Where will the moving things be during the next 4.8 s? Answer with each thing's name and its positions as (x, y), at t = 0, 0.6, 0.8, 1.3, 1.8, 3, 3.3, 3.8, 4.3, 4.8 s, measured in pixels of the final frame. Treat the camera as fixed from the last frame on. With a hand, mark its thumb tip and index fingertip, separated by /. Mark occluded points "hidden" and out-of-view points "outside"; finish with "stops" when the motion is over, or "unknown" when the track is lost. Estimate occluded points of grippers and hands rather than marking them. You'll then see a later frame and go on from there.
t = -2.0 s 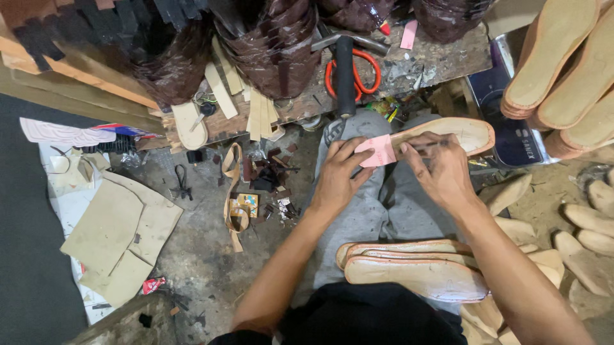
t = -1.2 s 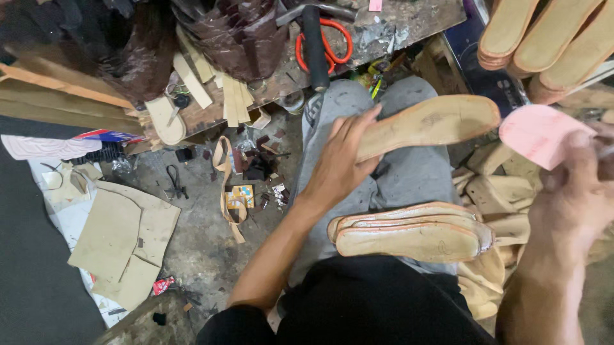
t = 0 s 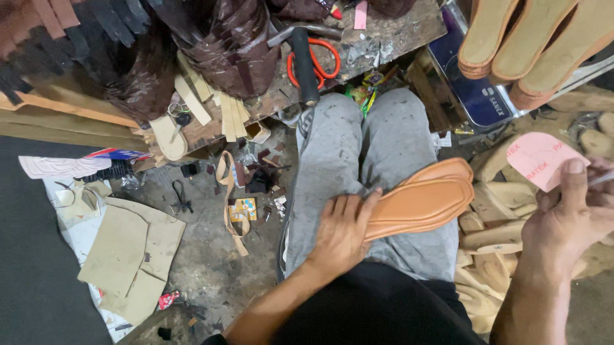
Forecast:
pink heel template: (545, 160) (528, 163) (446, 192) (414, 182) (412, 186) (403, 198) stops
ballpoint pen: (602, 179) (589, 173) (479, 178) (446, 183) (442, 190) (427, 193) (492, 157) (507, 53) (549, 57) (553, 97)
small bunch of tan insoles: (422, 195) (397, 146) (490, 73) outside outside stops
left hand: (367, 239)/(378, 189) (370, 204)/(379, 173) (456, 134)/(461, 87) outside outside (460, 70)/(454, 42) (454, 53)/(436, 38) (488, 32)/(482, 41) (482, 36)/(474, 42) (491, 38)/(478, 32)
right hand: (575, 162)/(590, 160) (554, 169)/(560, 170) (454, 180)/(463, 167) (426, 153)/(439, 152) (424, 166)/(437, 161) (407, 188)/(415, 179) (479, 160)/(487, 154) (498, 67)/(517, 43) (545, 64)/(569, 47) (519, 88)/(570, 87)

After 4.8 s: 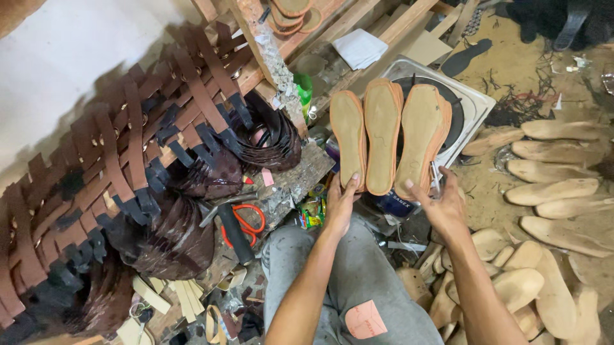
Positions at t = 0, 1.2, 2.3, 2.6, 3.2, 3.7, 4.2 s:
pink heel template: (365, 320) (354, 315) (288, 293) (285, 297) (292, 299) (291, 298) (288, 295)
ballpoint pen: (436, 179) (368, 331) (295, 294) (292, 298) (326, 290) (321, 287) (305, 286)
thick stack of tan insoles: (422, 141) (312, 262) (314, 263) (307, 268) (313, 266) stops
left hand: (359, 165)/(354, 156) (306, 291)/(300, 236) (294, 320)/(249, 283) (288, 325)/(249, 293) (290, 332)/(274, 309) (289, 328)/(273, 307) (284, 327)/(267, 308)
right hand: (405, 184)/(446, 165) outside/(354, 322) (301, 319)/(271, 273) (296, 323)/(266, 276) (303, 293)/(306, 286) (299, 293)/(302, 288) (308, 320)/(283, 275)

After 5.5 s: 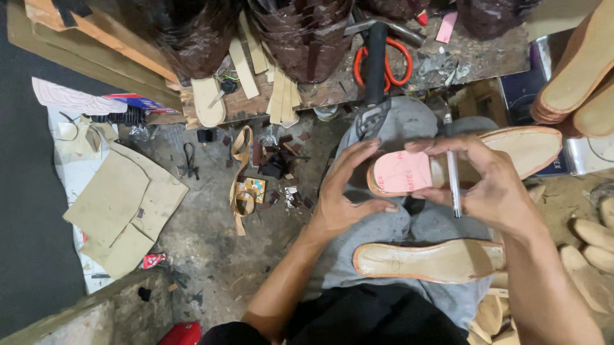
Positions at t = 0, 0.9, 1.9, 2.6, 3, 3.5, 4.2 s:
pink heel template: (402, 172) (392, 178) (393, 177) (517, 144) (573, 160) (478, 164) (389, 177)
ballpoint pen: (453, 165) (516, 192) (473, 186) (560, 174) (609, 199) (527, 181) (426, 183)
thick stack of tan insoles: (470, 161) (466, 163) (469, 161) (450, 155) (479, 166) (479, 166) (462, 159)
tan insole with orange edge: hidden hidden hidden (452, 177) (467, 160) (443, 287) (427, 281)
left hand: (392, 210)/(374, 149) (387, 203)/(388, 176) (387, 202)/(389, 174) (401, 213)/(396, 180) (392, 204)/(371, 179) (377, 292)/(390, 260) (390, 203)/(380, 156)
right hand: (418, 197)/(427, 152) (466, 174)/(451, 157) (438, 182)/(433, 173) (503, 175)/(556, 137) (541, 198)/(607, 173) (480, 196)/(513, 150) (403, 201)/(400, 155)

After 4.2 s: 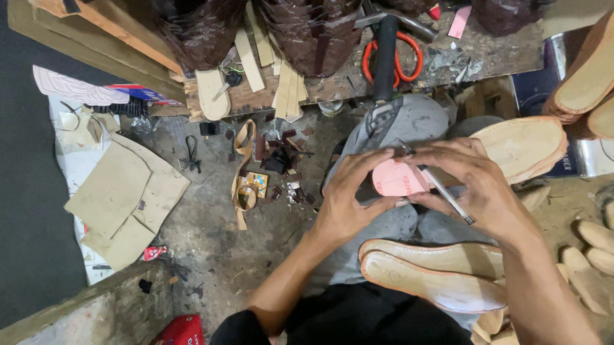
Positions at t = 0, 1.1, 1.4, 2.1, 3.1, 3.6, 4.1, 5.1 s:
pink heel template: (398, 177) (400, 182) (398, 180) (449, 149) (406, 170) (402, 180) stops
ballpoint pen: (436, 184) (476, 187) (470, 197) (496, 174) (452, 181) (442, 188) (491, 203) (455, 204)
thick stack of tan insoles: (475, 161) (481, 161) (480, 160) (490, 152) (478, 157) (478, 159) (483, 164) (497, 166)
tan insole with orange edge: hidden hidden hidden (469, 157) (437, 282) stops
left hand: (398, 204)/(390, 155) (393, 207)/(395, 177) (392, 205)/(393, 177) (401, 199)/(403, 142) (403, 201)/(388, 131) (401, 205)/(399, 159) (396, 208)/(400, 181) (399, 205)/(401, 172)
right hand: (412, 202)/(410, 155) (441, 177)/(444, 167) (438, 187)/(440, 177) (447, 176)/(481, 138) (419, 192)/(419, 149) (418, 204)/(411, 161) (454, 185)/(448, 176) (429, 201)/(429, 172)

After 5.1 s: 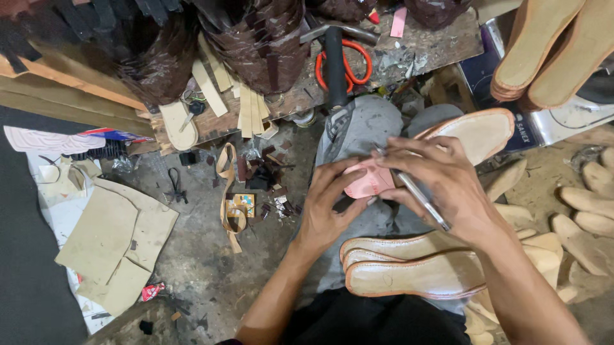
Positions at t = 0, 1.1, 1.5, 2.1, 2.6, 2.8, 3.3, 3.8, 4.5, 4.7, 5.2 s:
pink heel template: (369, 179) (543, 157) (407, 225) (382, 192) (370, 175) (371, 178) (375, 185) (375, 185) (378, 185) (377, 184) (369, 186)
ballpoint pen: (415, 192) (604, 217) (491, 261) (434, 198) (415, 172) (415, 175) (414, 183) (474, 189) (436, 191) (440, 199) (406, 191)
thick stack of tan insoles: (441, 149) (436, 144) (436, 144) (436, 144) (429, 142) (429, 146) (434, 154) (438, 155) (445, 156) (441, 156) (437, 158)
tan insole with orange edge: hidden (429, 187) (426, 290) stops
left hand: (370, 202)/(364, 170) (371, 232)/(359, 184) (377, 251)/(378, 211) (363, 207)/(358, 178) (378, 205)/(351, 153) (377, 204)/(356, 158) (376, 211)/(370, 180) (374, 211)/(373, 186) (377, 209)/(375, 186) (376, 208)/(374, 185) (368, 205)/(362, 172)
right hand: (393, 193)/(386, 165) (548, 179)/(579, 167) (441, 251)/(437, 229) (402, 216)/(397, 172) (391, 195)/(379, 151) (395, 198)/(381, 156) (396, 207)/(381, 164) (431, 182)/(424, 167) (408, 181)/(409, 175) (409, 192)/(411, 188) (388, 211)/(380, 168)

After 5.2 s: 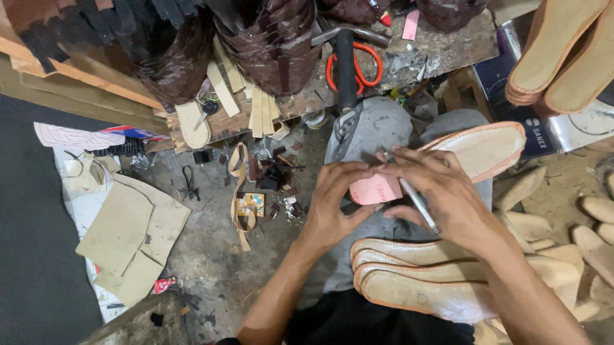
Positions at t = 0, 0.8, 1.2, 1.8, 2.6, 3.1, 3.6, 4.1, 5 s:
pink heel template: (375, 188) (568, 171) (456, 165) (373, 181) (373, 183) (373, 184) (373, 184) (454, 151) (394, 172)
ballpoint pen: (413, 194) (609, 211) (511, 188) (412, 191) (457, 187) (438, 181) (419, 189) (507, 178) (445, 190)
thick stack of tan insoles: (443, 161) (426, 150) (426, 150) (428, 162) (431, 160) (434, 159) (439, 158) (423, 160) (429, 160)
tan insole with orange edge: hidden (442, 170) (431, 291) stops
tan insole with orange edge: hidden hidden hidden hidden hidden hidden hidden (420, 164) (436, 307)
left hand: (374, 208)/(369, 174) (383, 215)/(385, 164) (373, 224)/(361, 174) (380, 213)/(354, 157) (379, 206)/(372, 181) (378, 205)/(372, 182) (380, 206)/(368, 171) (372, 197)/(368, 152) (366, 221)/(344, 167)
right hand: (394, 213)/(386, 170) (524, 199)/(583, 167) (459, 200)/(486, 148) (392, 201)/(385, 166) (419, 183)/(417, 167) (407, 184)/(408, 176) (402, 192)/(391, 166) (453, 181)/(488, 139) (408, 199)/(409, 153)

